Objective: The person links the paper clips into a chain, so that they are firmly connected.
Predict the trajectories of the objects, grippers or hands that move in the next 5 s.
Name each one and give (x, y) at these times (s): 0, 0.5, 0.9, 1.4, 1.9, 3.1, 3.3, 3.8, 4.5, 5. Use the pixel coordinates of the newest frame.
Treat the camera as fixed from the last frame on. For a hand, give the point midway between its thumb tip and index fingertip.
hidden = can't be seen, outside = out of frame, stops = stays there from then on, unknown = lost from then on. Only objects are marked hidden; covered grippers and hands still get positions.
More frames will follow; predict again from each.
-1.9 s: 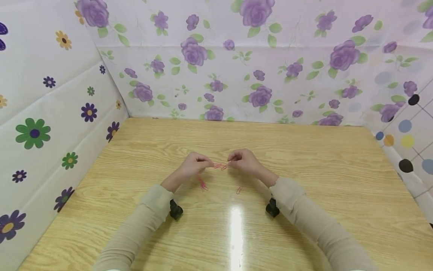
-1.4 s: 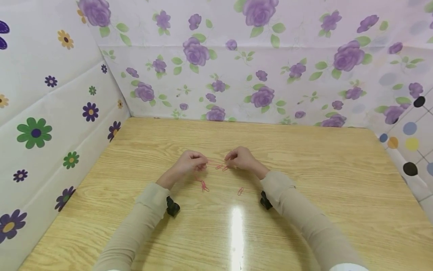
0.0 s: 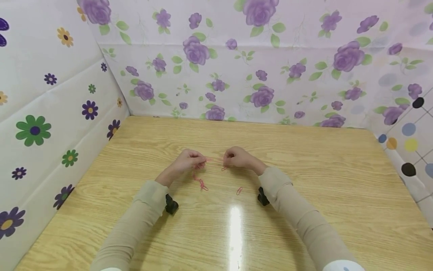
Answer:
pink paper clip: (223, 161) (220, 156) (216, 156) (216, 157) (216, 159) (218, 161) (217, 160) hidden hidden hidden

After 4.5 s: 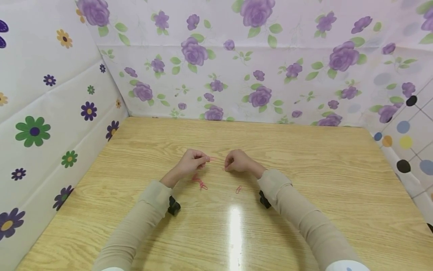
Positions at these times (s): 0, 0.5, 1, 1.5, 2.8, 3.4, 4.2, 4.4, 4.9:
pink paper clip: (225, 168) (226, 164) (232, 165) (232, 162) (226, 161) stops
right hand: (223, 168) (223, 162) (228, 162) (231, 162) (226, 161) stops

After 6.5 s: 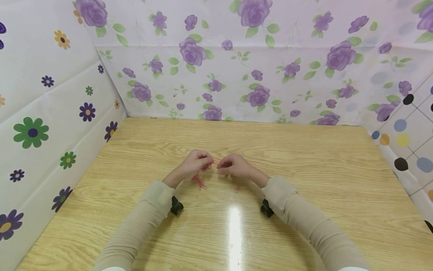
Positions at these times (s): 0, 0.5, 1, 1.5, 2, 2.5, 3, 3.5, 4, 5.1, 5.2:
pink paper clip: (237, 189) (237, 189) (237, 189) (237, 189) (237, 189) (237, 189) (239, 184) (240, 178) (238, 169) (231, 165) (230, 165)
right hand: (216, 169) (220, 167) (222, 165) (223, 164) (234, 174) (236, 185) (236, 181) (235, 176) (236, 169) (231, 164) (230, 164)

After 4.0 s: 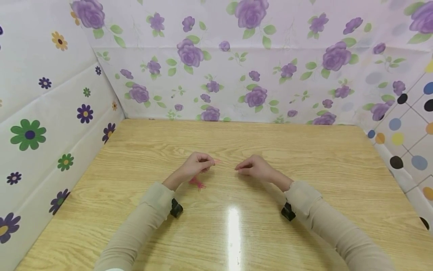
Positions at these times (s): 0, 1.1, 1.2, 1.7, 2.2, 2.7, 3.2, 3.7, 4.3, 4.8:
pink paper clip chain: (196, 181) (196, 181) (196, 181) (198, 181) (198, 181) (198, 182) (197, 181) (198, 179) (198, 173) (193, 170)
pink paper clip: (237, 169) (229, 165) (228, 165) (227, 165) (228, 163) (228, 163) (226, 162) (221, 160) hidden hidden
left hand: (212, 163) (216, 162) (216, 163) (217, 164) (215, 164) (217, 160) (218, 161) (216, 159) (196, 143) (182, 138)
right hand: (234, 169) (229, 164) (228, 164) (227, 165) (229, 163) (228, 163) (227, 162) (220, 161) (214, 172) (207, 181)

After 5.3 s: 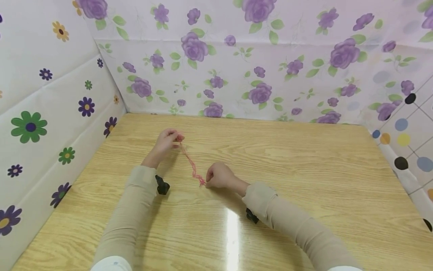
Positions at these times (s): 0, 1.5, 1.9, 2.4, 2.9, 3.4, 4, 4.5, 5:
pink paper clip chain: (193, 166) (225, 176) (233, 182) (237, 184) (236, 182) (237, 181) (236, 180) (240, 181) (244, 181)
left hand: (177, 133) (208, 151) (219, 156) (227, 159) (233, 160) (236, 159) (232, 160) stops
right hand: (205, 183) (247, 163) (250, 160) (248, 159) (247, 161) stops

